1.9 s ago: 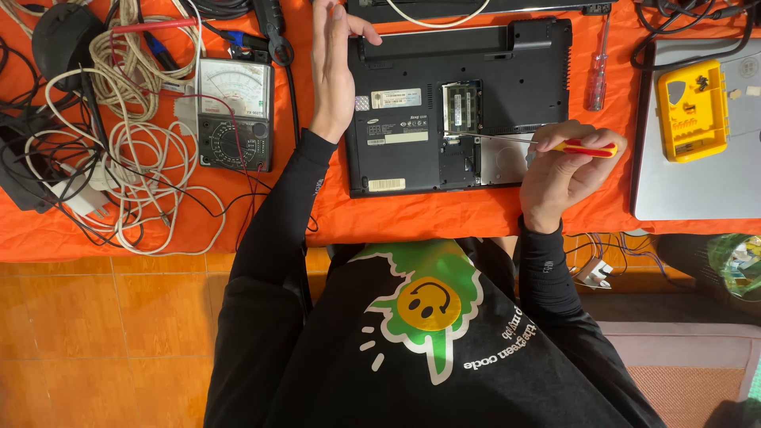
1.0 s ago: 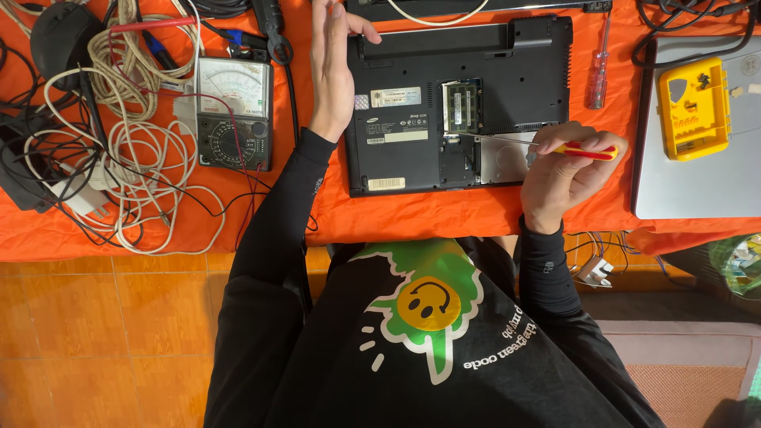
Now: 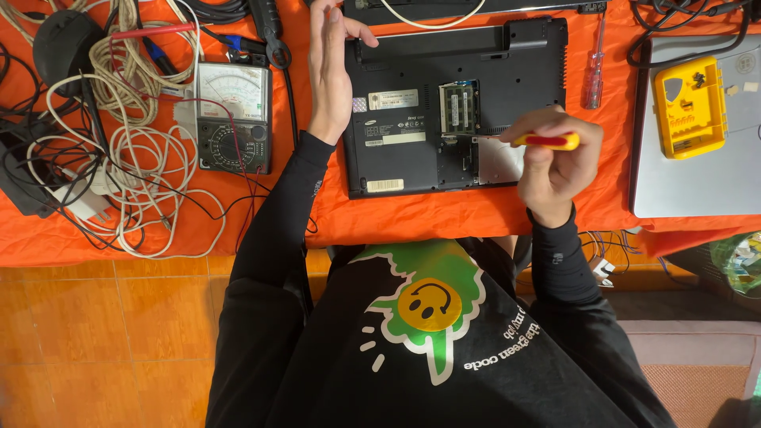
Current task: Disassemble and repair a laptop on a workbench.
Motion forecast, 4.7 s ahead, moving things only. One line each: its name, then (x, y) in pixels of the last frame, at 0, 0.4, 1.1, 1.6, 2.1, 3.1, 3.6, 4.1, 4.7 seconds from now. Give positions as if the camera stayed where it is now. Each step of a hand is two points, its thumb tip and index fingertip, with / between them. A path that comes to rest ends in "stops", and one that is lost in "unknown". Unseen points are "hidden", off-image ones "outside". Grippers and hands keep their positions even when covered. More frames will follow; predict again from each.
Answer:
red and yellow handled screwdriver: (530, 140) (470, 128) (450, 124) (465, 139) (469, 153) (480, 150) (476, 155) (475, 151) (452, 119)
left hand: (331, 22)/outside (330, 19)/outside (310, 7)/outside (298, 3)/outside (298, 4)/outside (259, 21)/(329, 12) (275, 8)/(310, 4) (301, 16)/(326, 15) (322, 41)/(345, 44)
right hand: (534, 150)/(550, 129) (450, 148)/(449, 128) (440, 161)/(415, 142) (459, 169)/(432, 156) (462, 182)/(433, 152) (480, 172)/(451, 141) (478, 174)/(447, 147) (472, 172)/(447, 144) (475, 143)/(413, 127)

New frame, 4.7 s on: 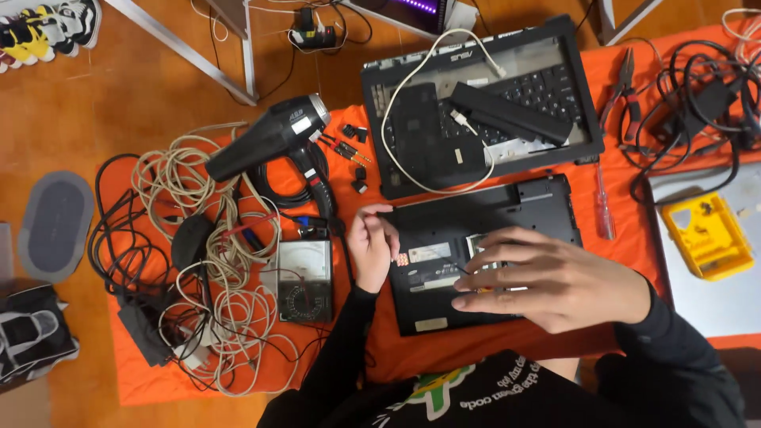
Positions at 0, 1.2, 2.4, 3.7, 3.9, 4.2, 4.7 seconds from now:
red and yellow handled screwdriver: (485, 289) (493, 331) (503, 332) (514, 333) stops
left hand: (373, 213)/(390, 212) (362, 210)/(380, 203) (360, 206)/(374, 197) (356, 205)/(355, 192) stops
right hand: (506, 301)/(458, 302) (494, 350)/(467, 345) (505, 335)/(474, 330) (516, 345)/(486, 325) (512, 349)/(486, 327) (509, 350)/(482, 326) (510, 352)/(483, 334)

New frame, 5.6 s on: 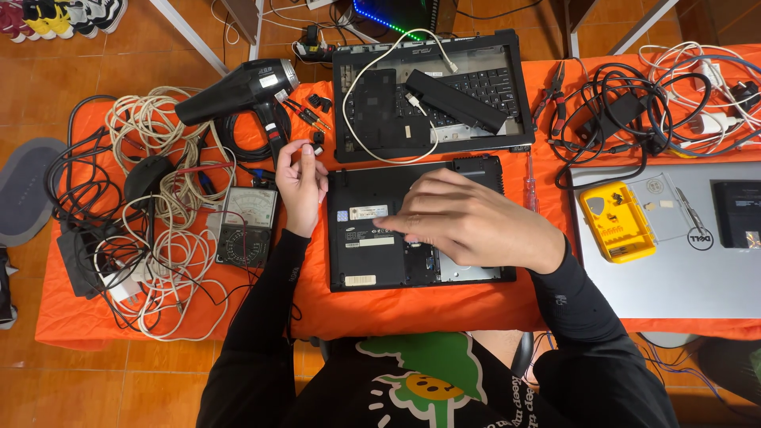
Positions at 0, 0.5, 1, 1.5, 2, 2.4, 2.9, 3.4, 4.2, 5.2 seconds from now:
right hand: (410, 249)/(379, 226) (410, 253)/(381, 234) (413, 252)/(384, 231) (418, 246)/(384, 229) (415, 251)/(382, 236) (426, 244)/(380, 232) (405, 248)/(373, 232) (411, 242)/(373, 228) (409, 242)/(378, 218) (434, 229)/(383, 206)

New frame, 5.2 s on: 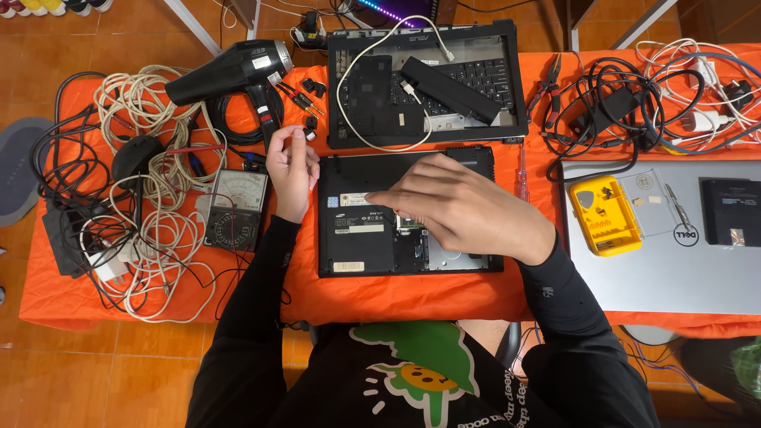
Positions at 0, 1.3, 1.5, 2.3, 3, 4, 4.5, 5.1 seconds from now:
red and yellow handled screwdriver: (401, 212) (385, 218) stops
left hand: (297, 133)/(304, 130) (264, 143)/(314, 154) (264, 144)/(314, 152) (275, 142)/(311, 151) (293, 142)/(316, 130) (293, 142)/(315, 126) (286, 145)/(312, 137) (278, 145)/(309, 140)
right hand: (421, 219)/(370, 194) (401, 227)/(370, 201) stops

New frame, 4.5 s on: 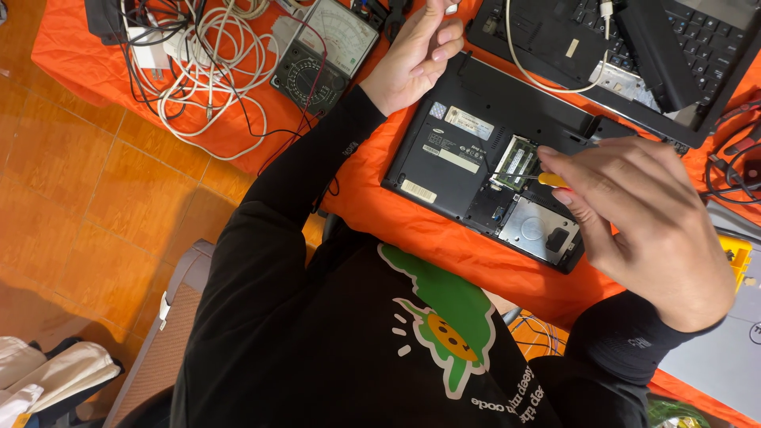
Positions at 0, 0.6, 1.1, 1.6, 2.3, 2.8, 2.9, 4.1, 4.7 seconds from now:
red and yellow handled screwdriver: (545, 178) (545, 183) (544, 182) (546, 181) (555, 184) (573, 189) (580, 186) (578, 182) (579, 177)
left hand: outside/(461, 5) outside/(458, 7) outside/(453, 9) outside/(420, 44) outside/(394, 51) outside/(395, 49) outside/(400, 41) outside/(426, 19) outside/(439, 8)
right hand: (561, 195)/(547, 154) (560, 199)/(546, 157) (556, 199)/(546, 155) (556, 196)/(542, 159) (557, 197)/(547, 159) (582, 200)/(556, 163) (589, 197)/(565, 152) (575, 190)/(563, 161) (567, 191)/(564, 156)

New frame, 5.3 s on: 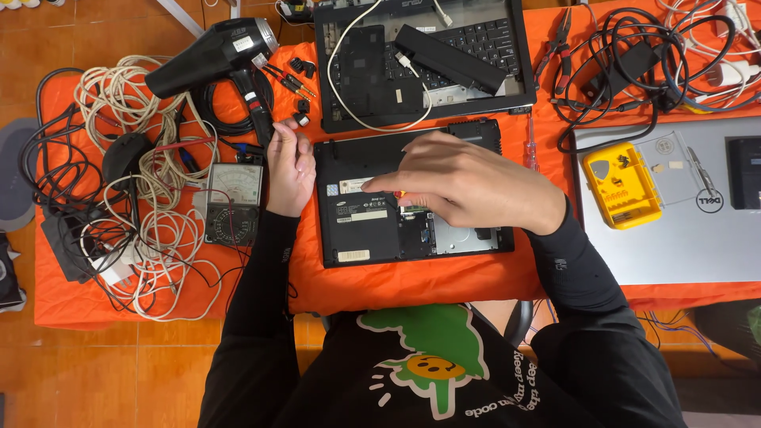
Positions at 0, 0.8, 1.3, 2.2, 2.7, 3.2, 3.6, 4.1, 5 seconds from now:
red and yellow handled screwdriver: (400, 195) (401, 197) (402, 197) (571, 196) (632, 196) (681, 202) outside outside (753, 190)
left hand: (277, 125)/(295, 127) (275, 125)/(295, 128) (274, 125)/(296, 127) (261, 131)/(286, 132) (330, 169)/(324, 158) (383, 202)/(347, 173) (375, 193)/(350, 169) (360, 197)/(338, 185) (362, 203)/(345, 187)
right hand: (406, 206)/(369, 187) (401, 212)/(367, 190) (401, 211)/(366, 189) (406, 212)/(369, 184) (681, 226)/(664, 212) (727, 224)/(713, 215) outside outside outside

